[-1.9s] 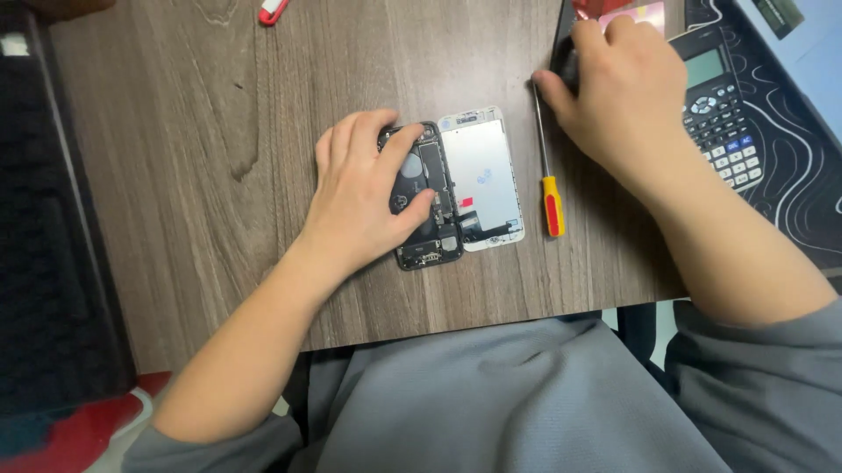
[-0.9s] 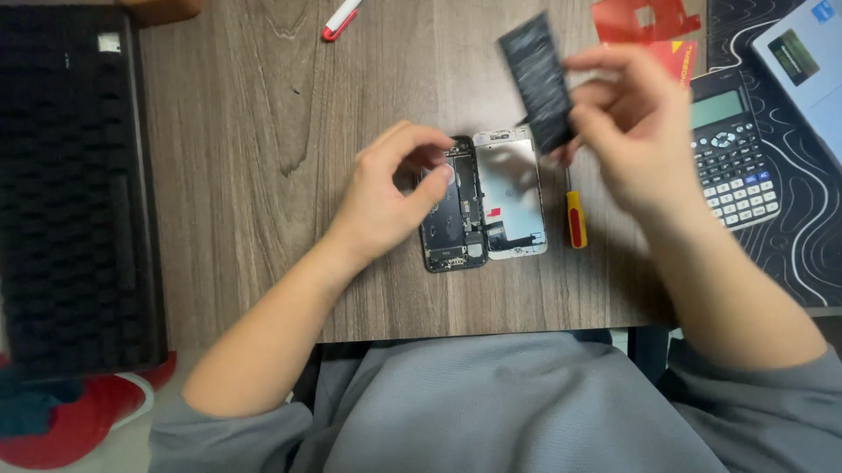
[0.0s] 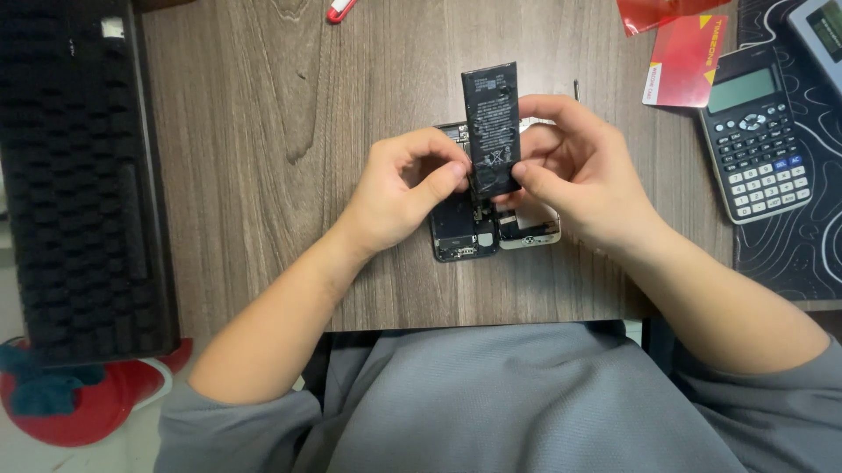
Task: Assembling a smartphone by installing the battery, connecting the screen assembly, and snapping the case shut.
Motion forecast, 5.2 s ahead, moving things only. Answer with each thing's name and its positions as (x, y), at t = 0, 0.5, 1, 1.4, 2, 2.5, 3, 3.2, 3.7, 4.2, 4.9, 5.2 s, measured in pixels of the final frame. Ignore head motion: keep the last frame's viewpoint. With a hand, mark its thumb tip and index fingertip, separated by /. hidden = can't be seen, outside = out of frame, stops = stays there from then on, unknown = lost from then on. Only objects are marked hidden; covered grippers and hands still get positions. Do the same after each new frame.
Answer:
black phone battery: (492, 130) (487, 136) (488, 150) (492, 154) (457, 182) (458, 184) (449, 192) stops
open black phone body: (459, 208) (459, 208) (459, 208) (459, 208) (459, 208) (459, 208) (459, 208) (459, 208) (459, 208) (459, 208) (438, 175) (439, 173)
left hand: (464, 166)/(466, 174) (467, 169)/(471, 150) (453, 174)/(468, 163) (462, 194)/(469, 174) (446, 163)/(452, 154) (440, 139)/(458, 132) (441, 164)/(453, 148) (439, 169)/(450, 156) (430, 161)/(434, 147) (435, 166)/(432, 150) (467, 228)/(459, 166) (463, 233)/(456, 161)
right hand: (516, 166)/(513, 113) (508, 177)/(507, 121) (510, 183)/(500, 130) (512, 191)/(505, 134) (522, 172)/(490, 158) (488, 220)/(485, 203) (476, 204)/(472, 152) (469, 196)/(458, 147) (460, 187)/(446, 149) (459, 187)/(445, 149) (499, 196)/(495, 179) (491, 247)/(486, 213)

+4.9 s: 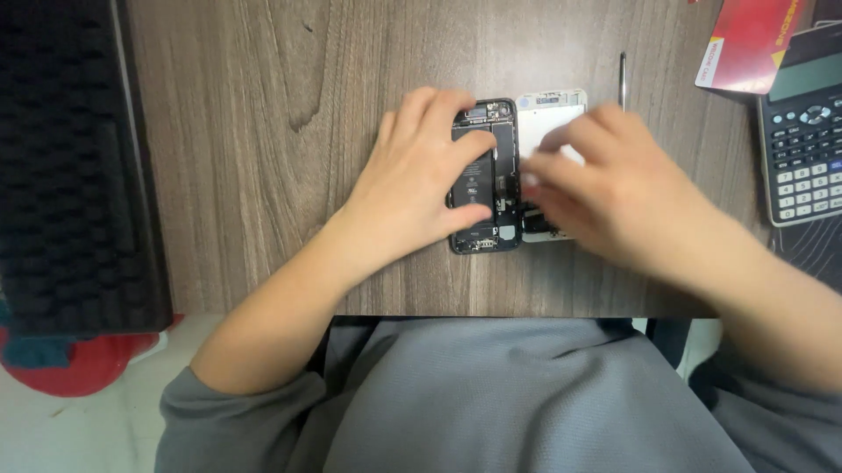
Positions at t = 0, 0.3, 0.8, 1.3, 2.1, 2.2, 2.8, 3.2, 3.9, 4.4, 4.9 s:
right hand: (528, 185)/(526, 166) (511, 238)/(509, 201) (506, 237)/(502, 196) (514, 238)/(500, 195) (501, 235)/(503, 195) (500, 236)/(503, 194) (499, 241)/(507, 199) (500, 240)/(503, 193) (492, 253)/(505, 195) (500, 241)/(505, 195) (497, 246)/(505, 196)

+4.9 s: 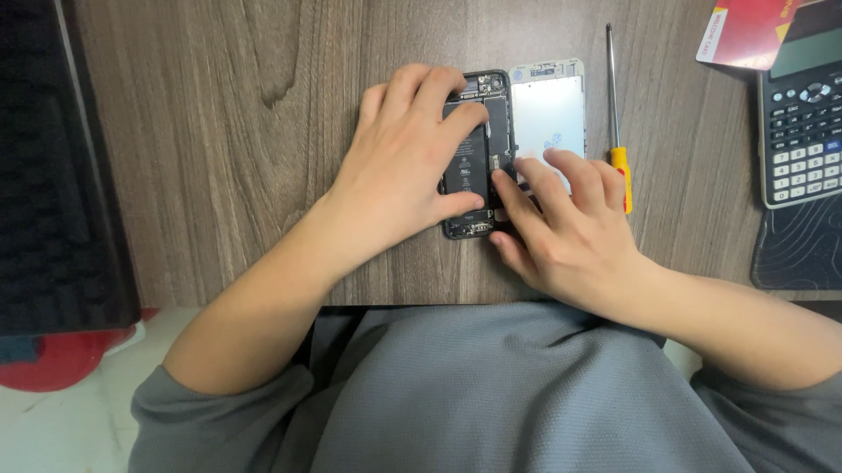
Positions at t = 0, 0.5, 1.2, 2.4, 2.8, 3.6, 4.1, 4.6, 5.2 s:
left hand: (475, 209)/(476, 116) (476, 209)/(478, 115) (477, 207)/(476, 114) (472, 201)/(474, 118) (470, 203)/(475, 118) (475, 206)/(474, 117) (488, 166)/(474, 119) stops
right hand: (490, 231)/(498, 178) (484, 238)/(496, 176) (483, 236)/(497, 175) (477, 230)/(499, 173) (463, 250)/(499, 173) (485, 255)/(502, 185) (508, 215)/(506, 169) (490, 226)/(501, 167) (487, 234)/(500, 170)

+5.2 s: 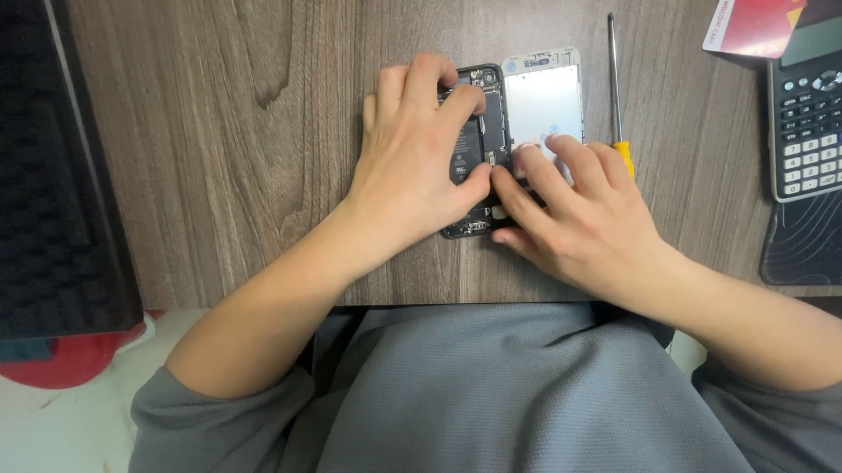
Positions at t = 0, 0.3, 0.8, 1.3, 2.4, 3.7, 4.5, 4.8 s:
left hand: (485, 167)/(474, 114) (486, 167)/(473, 114) (485, 168)/(477, 112) (474, 179)/(474, 116) (472, 191)/(475, 114) (473, 186)/(474, 115) (476, 185)/(470, 119) (487, 167)/(479, 99)
right hand: (488, 235)/(501, 169) (496, 236)/(501, 170) (506, 238)/(501, 172) (520, 209)/(509, 173) (495, 224)/(498, 171) (456, 232)/(498, 170) (493, 238)/(504, 190) (511, 215)/(519, 176)

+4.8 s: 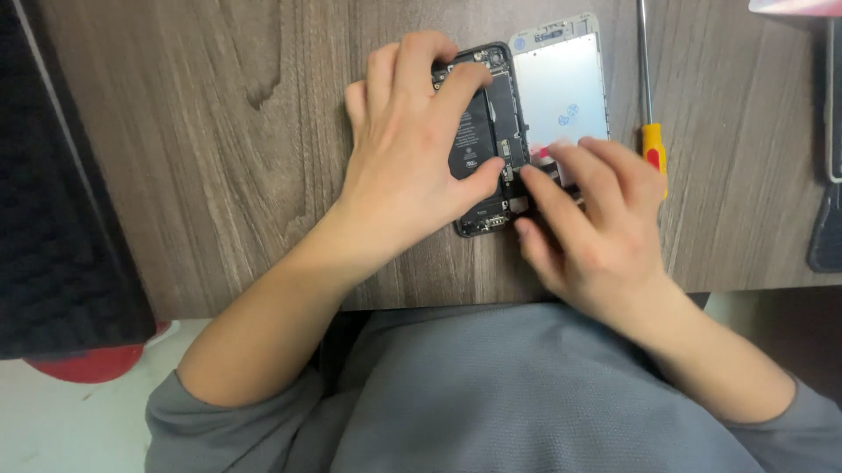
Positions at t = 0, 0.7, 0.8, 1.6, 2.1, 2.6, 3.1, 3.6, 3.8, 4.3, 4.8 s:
left hand: (495, 163)/(483, 89) (495, 160)/(482, 90) (496, 159)/(483, 90) (479, 162)/(480, 87) (482, 162)/(481, 89) (485, 164)/(481, 89) (484, 167)/(479, 69) (485, 168)/(479, 68) (485, 168)/(478, 66) (462, 125)/(426, 53) (488, 178)/(434, 55)
right hand: (523, 215)/(530, 171) (508, 213)/(514, 161) (511, 210)/(514, 160) (482, 233)/(511, 161) (495, 232)/(505, 159) (501, 229)/(505, 161) (511, 208)/(503, 162) (506, 208)/(508, 164) (529, 216)/(518, 160) (655, 120)/(691, 97) (543, 159)/(618, 69)

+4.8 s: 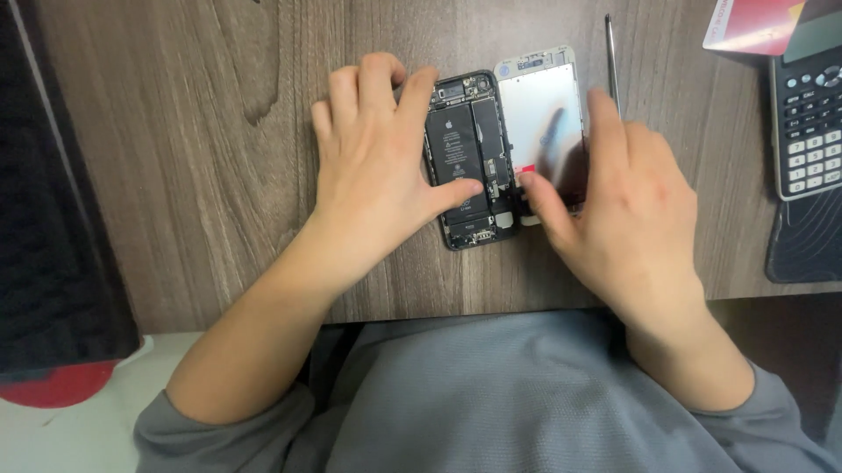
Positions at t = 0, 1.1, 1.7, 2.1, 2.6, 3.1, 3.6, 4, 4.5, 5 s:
black phone battery: (457, 163) (456, 157) (476, 175) (482, 184) (463, 161) (461, 160) hidden hidden hidden hidden
open black phone body: (467, 160) (469, 159) (494, 162) (507, 155) (478, 158) (475, 159) (489, 162) stops
left hand: (478, 194)/(429, 79) (471, 179)/(432, 78) (494, 191)/(504, 138) (503, 178)/(518, 171) (459, 162)/(447, 94) (478, 191)/(454, 83) (475, 185)/(510, 156) (469, 191)/(510, 160) (464, 186)/(512, 159) (462, 185)/(499, 156)
right hand: (529, 177)/(596, 97) (635, 147)/(631, 148) (627, 138)/(659, 126) (644, 127)/(646, 126) (542, 169)/(543, 158) (554, 156)/(569, 154) (595, 144)/(593, 149) (596, 152)/(589, 147) (595, 154)/(604, 141) (601, 152)/(612, 127)

